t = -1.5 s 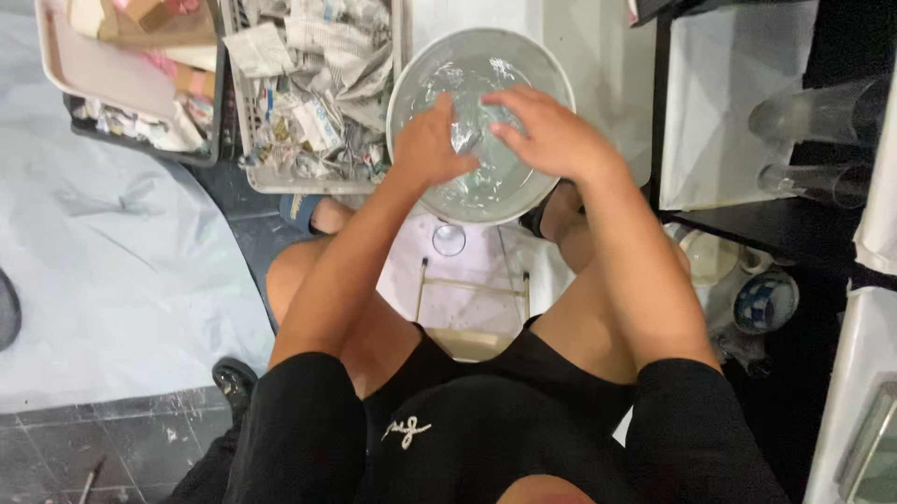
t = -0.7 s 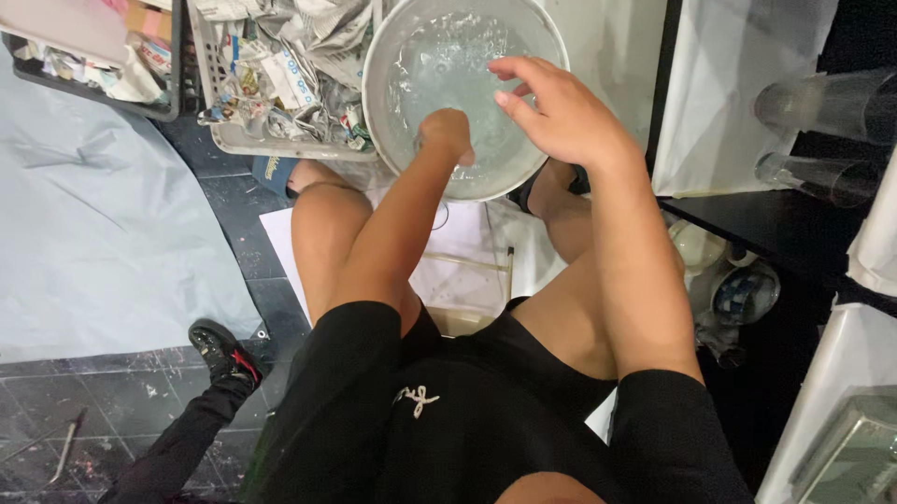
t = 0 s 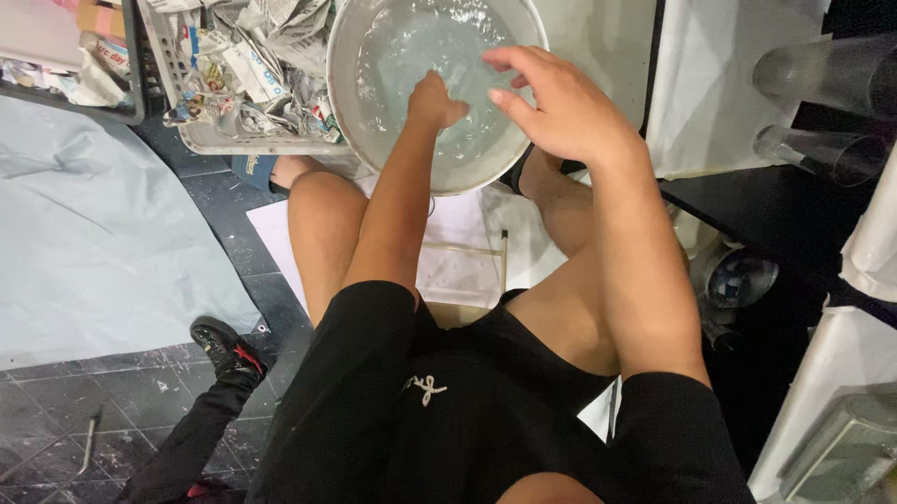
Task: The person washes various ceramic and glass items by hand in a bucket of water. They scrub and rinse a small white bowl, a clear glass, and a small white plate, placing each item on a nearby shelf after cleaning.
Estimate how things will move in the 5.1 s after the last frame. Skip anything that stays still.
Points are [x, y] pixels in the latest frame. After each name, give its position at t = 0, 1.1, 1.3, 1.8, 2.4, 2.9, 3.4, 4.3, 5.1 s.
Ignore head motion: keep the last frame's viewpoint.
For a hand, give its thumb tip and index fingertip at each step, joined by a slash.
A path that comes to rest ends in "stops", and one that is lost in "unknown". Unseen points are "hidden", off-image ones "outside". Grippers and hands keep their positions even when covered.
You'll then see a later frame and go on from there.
small clear glass: [457, 78] [463, 63] [471, 65] [425, 113] [433, 108] [422, 121] [427, 121] [448, 94] [442, 72]
left hand: [467, 108]/[438, 86] [465, 92]/[443, 55] [472, 89]/[450, 38] [445, 135]/[419, 76] [427, 137]/[417, 88] [423, 135]/[406, 87] [431, 152]/[417, 103] [459, 117]/[420, 85] [452, 99]/[435, 60]
right hand: [495, 97]/[490, 57] [493, 92]/[482, 55] [489, 83]/[472, 55] [452, 143]/[423, 124] [453, 141]/[434, 121] [440, 140]/[417, 113] [462, 124]/[443, 91] [464, 119]/[452, 83] [487, 104]/[474, 67]

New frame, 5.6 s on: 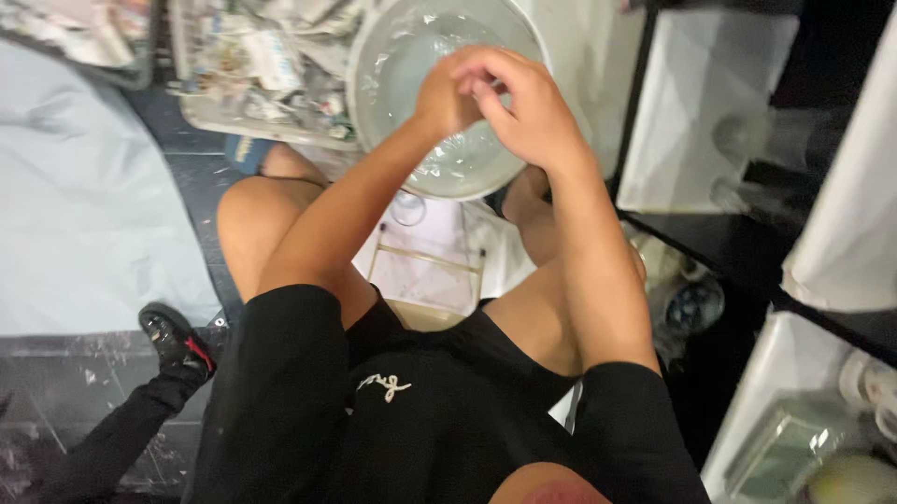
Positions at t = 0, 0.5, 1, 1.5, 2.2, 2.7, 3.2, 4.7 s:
small clear glass: [474, 87] [404, 133] [408, 132] [426, 124] [451, 106] [481, 133] [485, 127] hidden
left hand: [500, 98]/[495, 64] [447, 145]/[439, 99] [433, 131]/[439, 84] [445, 135]/[445, 90] [468, 131]/[441, 66] [442, 135]/[438, 48] [417, 114]/[425, 40] [421, 161]/[406, 97]
right hand: [481, 88]/[463, 73] [409, 134]/[414, 125] [398, 159]/[421, 135] [402, 143]/[434, 145] [466, 160]/[461, 86] [482, 165]/[496, 124] [473, 134]/[498, 114] [656, 234]/[683, 245]

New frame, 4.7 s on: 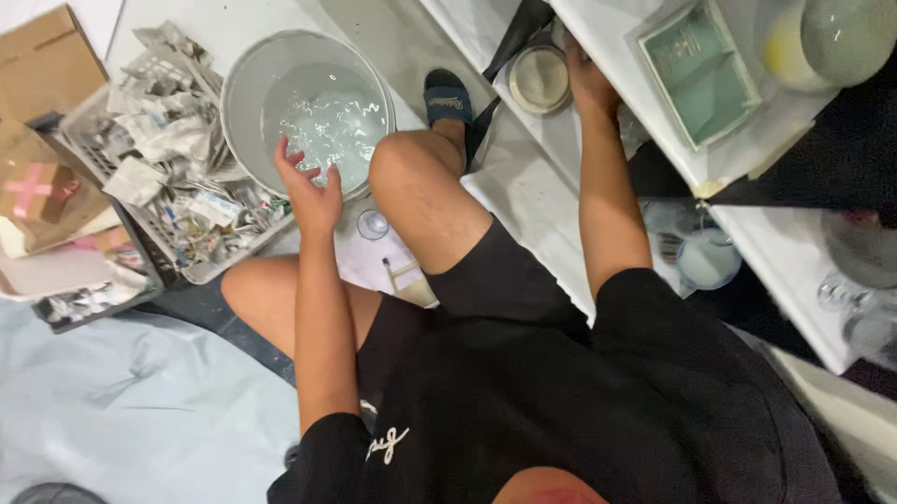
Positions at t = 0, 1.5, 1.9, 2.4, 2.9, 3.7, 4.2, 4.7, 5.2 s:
tall clear glass: outside outside outside outside [241, 51] [193, 151] [240, 142] [299, 119] [326, 133]
left hand: [333, 171]/[278, 142] [327, 146]/[309, 128] [318, 143]/[301, 128] [319, 138]/[298, 121] [311, 143]/[261, 123] [313, 178]/[263, 139] [318, 173]/[305, 157] [298, 166]/[270, 140] [303, 170]/[278, 149]
right hand: [563, 43]/[602, 26] [435, 51]/[435, 22] outside outside [334, 23]/[329, 26] [276, 109]/[274, 72] [302, 73]/[309, 70] [330, 107]/[355, 83] [359, 136]/[374, 106]

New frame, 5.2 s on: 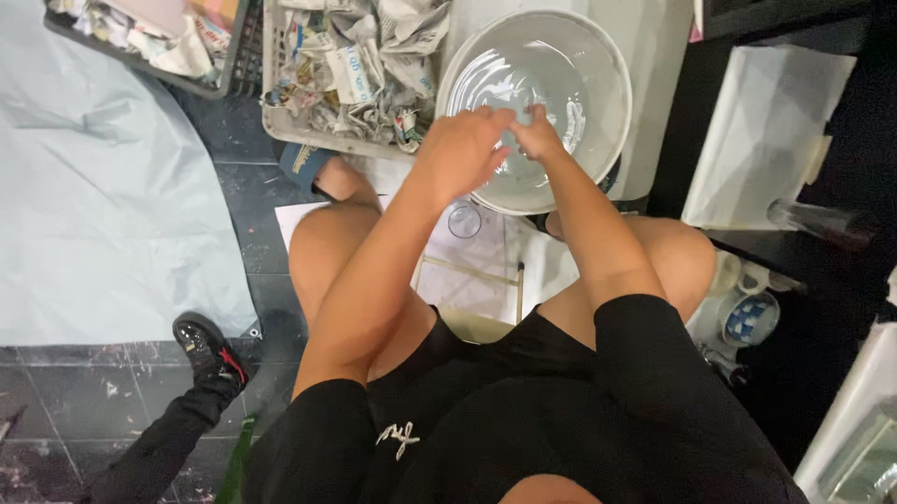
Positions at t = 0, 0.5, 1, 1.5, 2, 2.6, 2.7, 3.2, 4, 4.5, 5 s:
tall clear glass: [520, 123] [517, 124] [546, 116] [567, 103] [558, 93] [536, 94] [532, 89] [541, 125] [532, 130] [518, 125] [515, 118]
left hand: [505, 158]/[510, 121] [505, 157]/[503, 122] [529, 147]/[540, 117] [590, 105]/[537, 121] [567, 117]/[528, 123] [553, 99]/[529, 102] [549, 99]/[526, 96] [531, 128]/[537, 93] [505, 129]/[514, 65] [511, 132]/[521, 94] [501, 150]/[507, 113]
right hand: [505, 125]/[531, 111] [503, 149]/[532, 112] [507, 133]/[543, 78] [509, 131]/[546, 82] [509, 129]/[540, 81] [491, 121]/[510, 88] [493, 121]/[512, 88] [518, 115]/[537, 82] [551, 87]/[514, 109] [527, 96]/[505, 99] [503, 121]/[521, 115]

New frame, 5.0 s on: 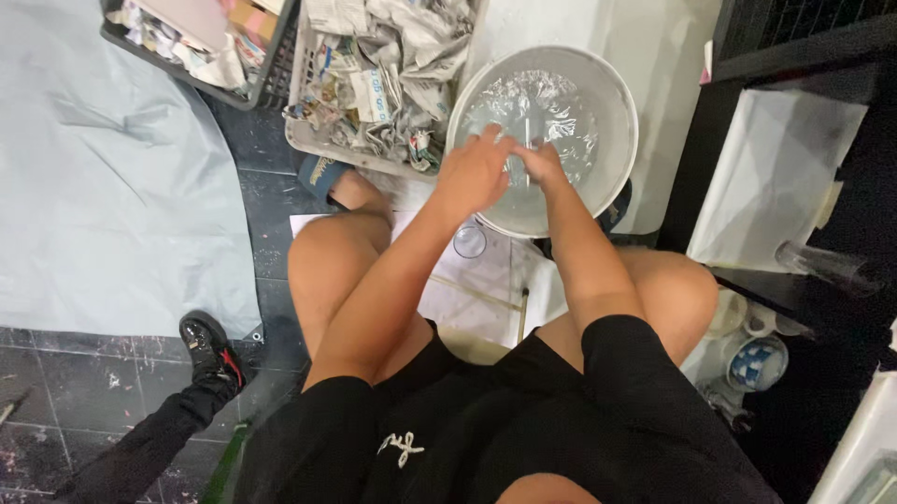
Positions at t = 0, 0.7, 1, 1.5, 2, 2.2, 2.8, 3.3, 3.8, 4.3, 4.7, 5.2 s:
tall clear glass: [521, 148] [520, 133] [517, 136] [528, 143] [545, 141] [544, 138] [516, 155] [531, 143] [522, 141] [524, 133] stops
left hand: [503, 179]/[511, 145] [518, 176]/[523, 149] [548, 164]/[526, 151] [556, 179]/[521, 166] [557, 151]/[552, 135] [542, 146]/[532, 116] [527, 148]/[508, 143] [532, 188]/[509, 148] [511, 186]/[498, 151] [522, 201]/[512, 165] [516, 179]/[505, 159] [506, 179]/[500, 161]
right hand: [510, 150]/[529, 145] [500, 150]/[531, 113] [510, 147]/[533, 111] [513, 157]/[529, 123] [519, 149]/[539, 117] [523, 146]/[553, 123] [541, 102]/[527, 123] [547, 103]/[547, 111] [533, 115]/[538, 113] [511, 136]/[543, 116] [512, 154]/[547, 137] [503, 156]/[543, 126]

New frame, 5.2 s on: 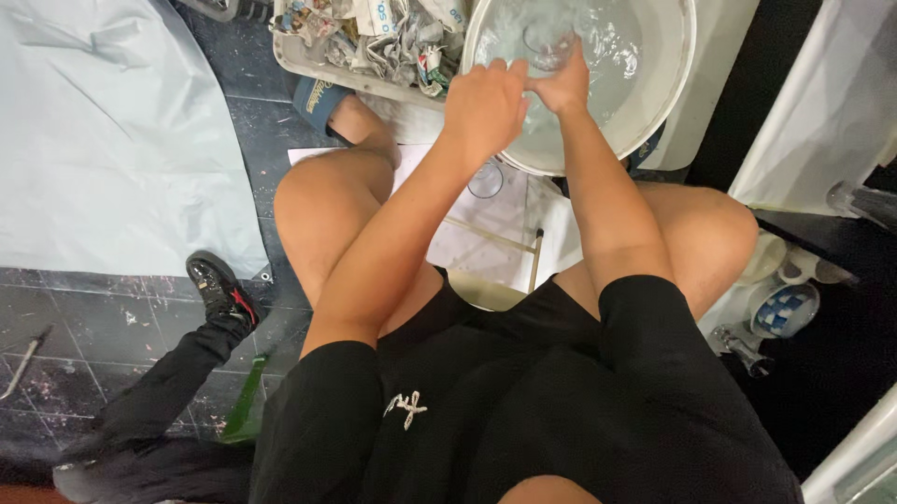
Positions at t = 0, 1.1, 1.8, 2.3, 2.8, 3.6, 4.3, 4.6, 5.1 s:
tall clear glass: [547, 49] [524, 59] [539, 37] [539, 42] [537, 85] [506, 55] [532, 46] [576, 41] [693, 322]
left hand: [523, 103]/[515, 81] [581, 99]/[529, 81] [590, 91]/[539, 71] [543, 91]/[542, 35] [527, 102]/[510, 80] [521, 81]/[496, 53] [529, 104]/[509, 21] [522, 124]/[532, 72] [529, 139]/[541, 110]
right hand: [517, 76]/[565, 34] [514, 79]/[550, 33] [523, 54]/[563, 5] [516, 56]/[537, 35] [557, 24]/[512, 54] [561, 28]/[534, 31] [503, 29]/[540, 8] [556, 82]/[611, 41] [653, 305]/[738, 313]

